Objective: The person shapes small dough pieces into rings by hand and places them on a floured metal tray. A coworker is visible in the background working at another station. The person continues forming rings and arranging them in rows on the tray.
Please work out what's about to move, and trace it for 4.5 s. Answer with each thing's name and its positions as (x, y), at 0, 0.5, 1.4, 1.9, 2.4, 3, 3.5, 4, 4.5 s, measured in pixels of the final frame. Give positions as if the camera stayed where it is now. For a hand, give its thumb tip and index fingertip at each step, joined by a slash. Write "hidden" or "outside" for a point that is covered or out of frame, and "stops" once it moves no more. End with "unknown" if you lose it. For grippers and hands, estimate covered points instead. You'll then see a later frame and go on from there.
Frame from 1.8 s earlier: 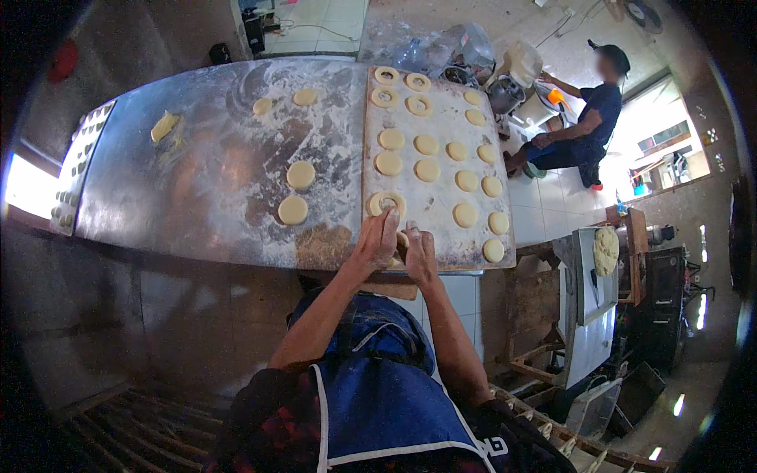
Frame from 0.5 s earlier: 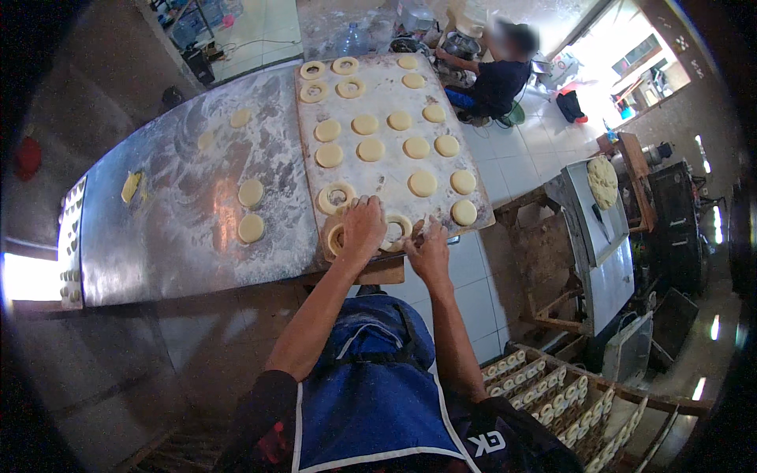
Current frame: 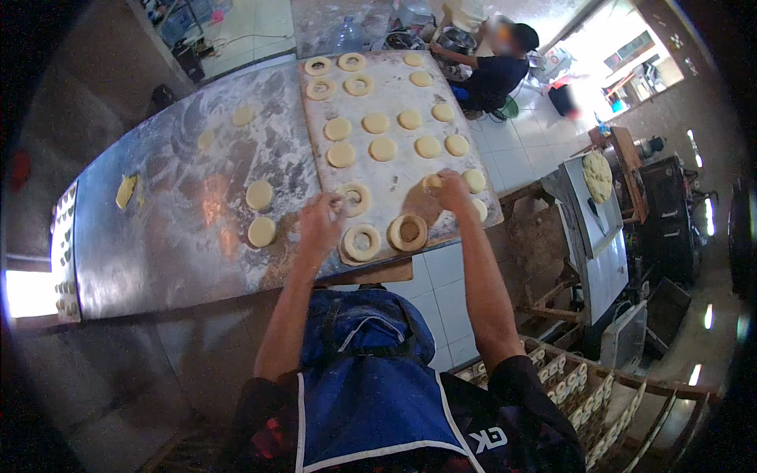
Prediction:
dough piece: (433, 183) (303, 213) (300, 219) (344, 218) (380, 211) (395, 217) (402, 216) stops
left hand: (343, 210)/(337, 202) (245, 221)/(241, 218) (291, 217)/(291, 208) (324, 199)/(322, 196) (359, 193)/(371, 203) (378, 198)/(382, 209) (379, 197)/(382, 207) (379, 194)/(389, 206) (389, 203)/(388, 198)
right hand: (434, 190)/(437, 175) (306, 211)/(312, 201) (307, 232)/(309, 203) (356, 190)/(347, 212) (389, 191)/(380, 212) (404, 199)/(399, 221) (416, 196)/(406, 218) (418, 199)/(411, 216) (416, 199)/(415, 219)

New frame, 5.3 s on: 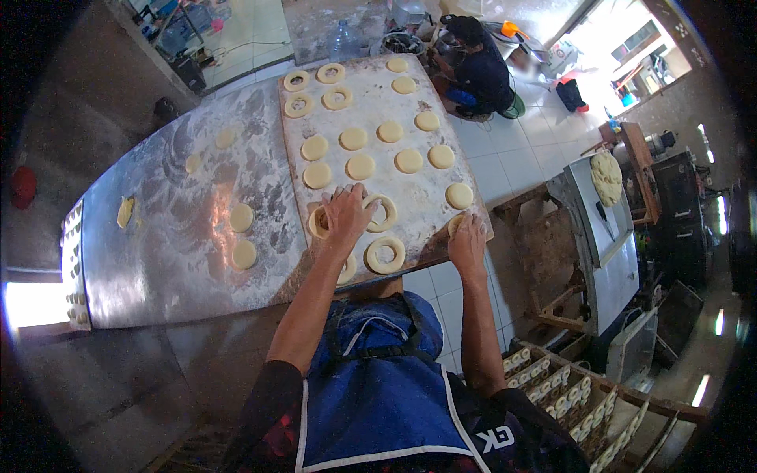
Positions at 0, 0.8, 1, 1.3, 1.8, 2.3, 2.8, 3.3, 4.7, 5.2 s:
dough piece: (459, 226) (274, 225) (272, 226) (262, 222) (255, 235) (288, 229) (326, 233) (377, 251) (430, 240) (430, 240)
dough piece: (459, 195) (459, 195) (459, 195) (459, 195) (459, 195) (459, 195) (459, 195) (459, 195) (455, 195) (304, 241)
left hand: (375, 205)/(363, 196) (244, 249)/(238, 247) (253, 238)/(247, 232) (262, 229)/(263, 222) (255, 237)/(252, 213) (267, 212)/(277, 213) (311, 210)/(321, 227) (360, 229)/(361, 241) (397, 223)/(391, 210) (207, 262)/(207, 258)
right hand: (455, 231)/(468, 217) (281, 223)/(282, 208) (279, 225)/(284, 210) (274, 228)/(280, 208) (257, 226)/(261, 210) (297, 203)/(296, 220) (328, 223)/(335, 235) (382, 247)/(377, 251) (454, 204)/(457, 188) (310, 242)/(310, 229)

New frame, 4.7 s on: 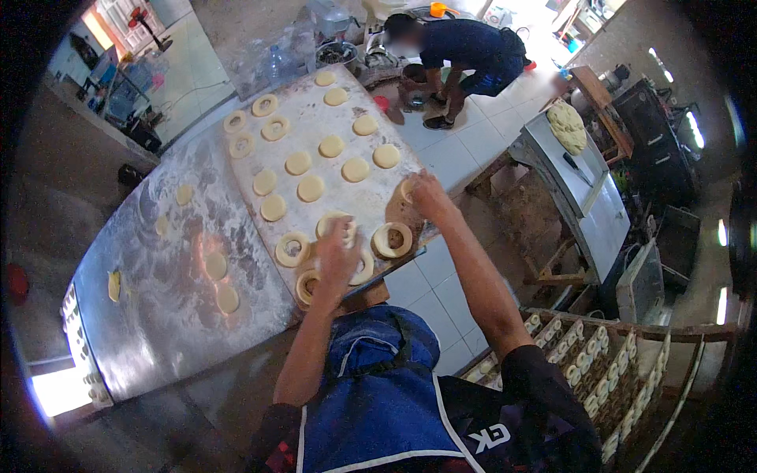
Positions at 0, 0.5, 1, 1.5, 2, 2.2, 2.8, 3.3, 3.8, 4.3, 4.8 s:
dough piece: (410, 189) (276, 273) (248, 290) (253, 288) (280, 257) (301, 253) (340, 241) (372, 233) (403, 232) (437, 215) (437, 215)
left hand: (356, 233)/(348, 222) (196, 315)/(196, 311) (251, 298)/(246, 290) (253, 286)/(247, 266) (258, 243)/(273, 245) (274, 243)/(286, 237) (312, 229)/(321, 234) (345, 213)/(356, 228) (377, 206)/(387, 217) (419, 204)/(408, 198) (338, 243)/(324, 232)
right hand: (413, 197)/(412, 182) (283, 272)/(279, 260) (254, 296)/(256, 275) (256, 276)/(252, 258) (283, 238)/(289, 256) (299, 242)/(308, 251) (344, 238)/(340, 236) (379, 226)/(377, 233) (415, 220)/(405, 226) (450, 243)/(470, 222) (459, 249)/(465, 230)

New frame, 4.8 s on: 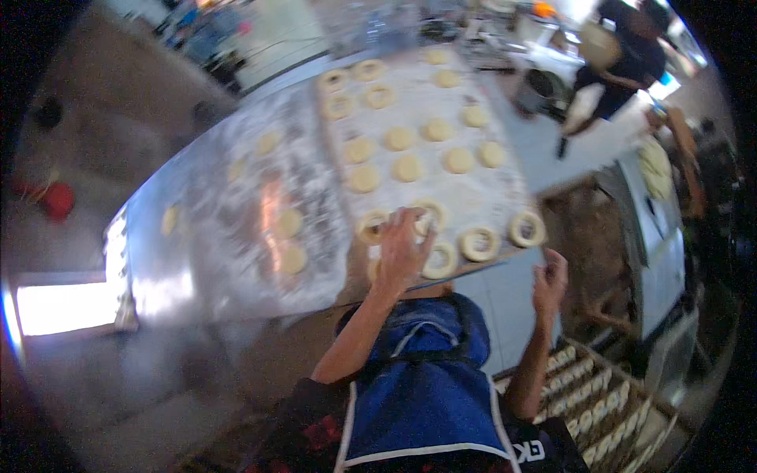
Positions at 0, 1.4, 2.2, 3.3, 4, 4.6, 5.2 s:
dough piece: (291, 259) (304, 253) (368, 226) (461, 229) (468, 205) stops
dough piece: (492, 154) (492, 154) (492, 154) (492, 154) (492, 154) (489, 153) (432, 174)
dough disc: (458, 160) (458, 160) (458, 160) (458, 160) (458, 160) (458, 160) (398, 195)
left hand: (425, 231)/(414, 216) (301, 255)/(297, 235) (354, 210)/(350, 206) (445, 203)/(448, 214) (456, 190)/(445, 183) (463, 197)/(457, 181) (401, 203)/(390, 186)
right hand: (536, 268)/(547, 251) (303, 268)/(298, 238) (377, 208)/(377, 230) (473, 228)/(473, 235) (490, 208)/(505, 190) (496, 165)/(499, 145) (434, 184)/(440, 170)

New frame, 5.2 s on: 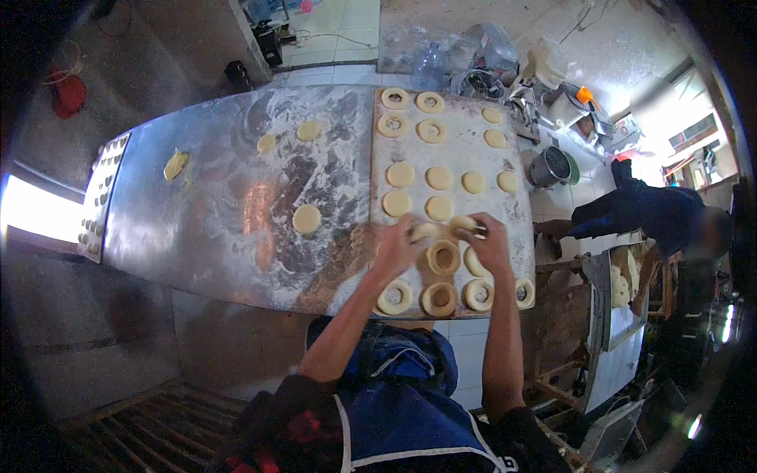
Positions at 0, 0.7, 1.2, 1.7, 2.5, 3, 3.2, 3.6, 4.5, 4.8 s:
dough piece: (464, 223) (322, 210) (322, 231) (344, 234) (411, 238) (465, 252) (488, 261) (502, 276) (516, 252) (517, 252)
dough disc: (426, 231) hidden hidden hidden (316, 242) stops
dough disc: (397, 203) (397, 203) (397, 203) (397, 203) (397, 203) (397, 203) (397, 203) (397, 203) (397, 203) (368, 208)
left hand: (427, 240)/(421, 221) (320, 217)/(318, 211) (321, 221)/(320, 205) (331, 205)/(335, 202) (403, 219)/(401, 201) (446, 228)/(442, 219) (461, 232)/(468, 238) (496, 249)/(488, 258) (510, 243)/(505, 232) (386, 204)/(378, 201)
right hand: (460, 232)/(469, 221) (341, 217)/(346, 202) (329, 239)/(330, 212) (350, 216)/(342, 228) (424, 230)/(417, 239) (484, 255)/(467, 259) (505, 265)/(488, 264) (512, 267)/(494, 272) (513, 260)/(524, 250) (445, 225)/(447, 218)

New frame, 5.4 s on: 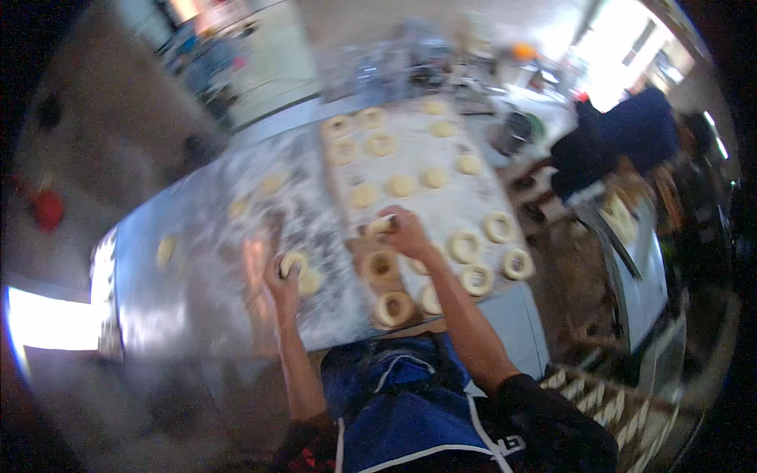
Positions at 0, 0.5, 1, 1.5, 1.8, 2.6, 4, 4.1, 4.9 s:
dough piece: (380, 226) (316, 228) (308, 241) (330, 230) (367, 217) (424, 237) (487, 190) (484, 191) (481, 193)
dough disc: (292, 264) (273, 256) stops
dough disc: (470, 164) (470, 164) (470, 164) (470, 164) (470, 164) (470, 164) (470, 164) (470, 164) (411, 192)
dough disc: (435, 177) (435, 177) (435, 177) (435, 177) (435, 177) (435, 177) (435, 177) (435, 177) (378, 229)
left hand: (292, 268)/(280, 260) (277, 253)/(269, 243) (314, 246)/(313, 237) (321, 241)/(317, 223) (353, 210)/(355, 210) (401, 231)/(401, 225) (472, 180)/(463, 177) (476, 186)/(467, 181) (383, 231)/(369, 227)
right hand: (377, 237)/(380, 218) (321, 221)/(324, 210) (318, 244)/(329, 223) (343, 232)/(347, 227) (368, 214)/(378, 230) (428, 232)/(424, 234) (494, 205)/(502, 186) (491, 197)/(496, 176) (415, 200)/(412, 184)

